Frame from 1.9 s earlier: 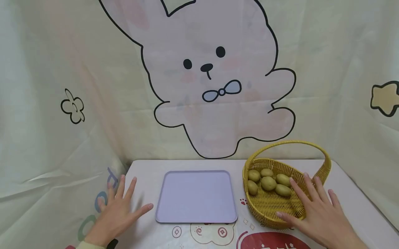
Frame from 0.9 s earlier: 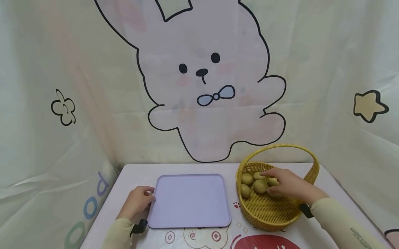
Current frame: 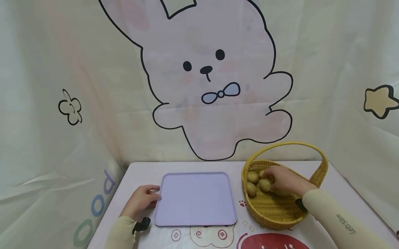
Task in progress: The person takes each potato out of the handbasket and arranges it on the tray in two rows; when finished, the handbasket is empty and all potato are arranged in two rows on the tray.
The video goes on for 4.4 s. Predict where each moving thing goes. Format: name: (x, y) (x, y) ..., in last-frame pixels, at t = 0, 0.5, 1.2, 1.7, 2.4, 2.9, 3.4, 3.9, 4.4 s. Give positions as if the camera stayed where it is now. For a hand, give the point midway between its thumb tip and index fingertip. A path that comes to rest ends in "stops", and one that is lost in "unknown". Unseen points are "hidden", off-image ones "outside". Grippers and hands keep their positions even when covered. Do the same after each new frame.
yellow potato: (266, 185) (265, 185) (269, 183) (237, 195) (187, 185) (177, 182) stops
right hand: (270, 184) (272, 186) (272, 185) (241, 198) (189, 186) (180, 182) (176, 184) (179, 182) (201, 201)

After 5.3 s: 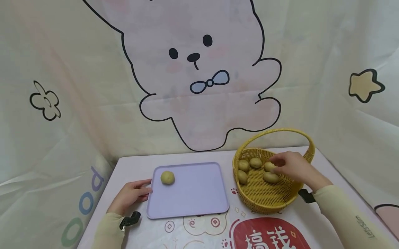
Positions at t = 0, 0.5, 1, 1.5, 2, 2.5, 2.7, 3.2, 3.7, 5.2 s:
yellow potato: (244, 165) (244, 165) (244, 165) (244, 165) (244, 164) (256, 165) (258, 171) (217, 188) (189, 179) (186, 176)
right hand: (273, 167) (262, 164) (247, 164) (245, 166) (246, 164) (259, 166) (262, 172) (224, 187) (193, 178) (194, 174)

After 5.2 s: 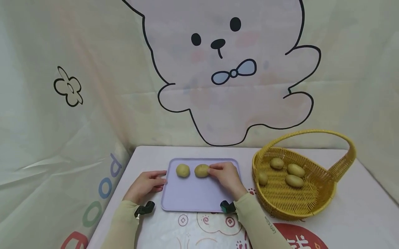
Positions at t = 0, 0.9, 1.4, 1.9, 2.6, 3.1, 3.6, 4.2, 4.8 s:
yellow potato: (296, 170) (296, 170) (296, 170) (297, 170) (296, 170) (296, 169) (296, 168) (265, 183) (224, 177)
right hand: (211, 170) (279, 194) (306, 169) (301, 168) (300, 173) (299, 172) (299, 169) (269, 183) (226, 178)

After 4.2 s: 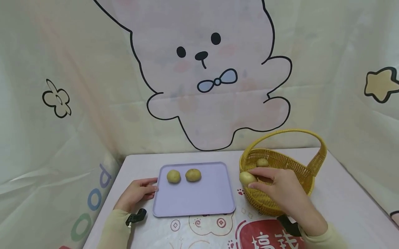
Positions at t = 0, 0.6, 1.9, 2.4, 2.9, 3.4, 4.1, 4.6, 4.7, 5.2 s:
yellow potato: (248, 180) (212, 178) stops
right hand: (252, 181) (214, 179) (214, 173) (215, 174) (212, 179) (255, 193) (283, 176) (282, 177) (281, 178) (282, 181)

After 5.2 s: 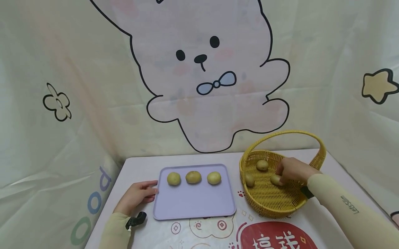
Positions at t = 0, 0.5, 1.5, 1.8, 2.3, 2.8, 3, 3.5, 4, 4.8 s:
yellow potato: (277, 180) (275, 177) (216, 196) (193, 198) (174, 199) (170, 203) stops
right hand: (283, 182) (280, 180) (218, 200) (194, 200) (175, 202) (172, 204) (171, 205) (171, 203) (172, 203) (205, 199)

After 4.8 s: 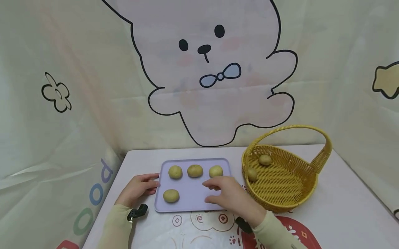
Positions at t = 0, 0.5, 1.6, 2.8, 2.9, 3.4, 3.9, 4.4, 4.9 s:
yellow potato: (264, 160) (264, 160) (265, 161) (272, 164) (271, 168) (248, 187) (214, 186) (196, 189) (193, 193)
right hand: (207, 194) (261, 176) (269, 159) (275, 165) (274, 170) (250, 189) (216, 188) (198, 190) (194, 194)

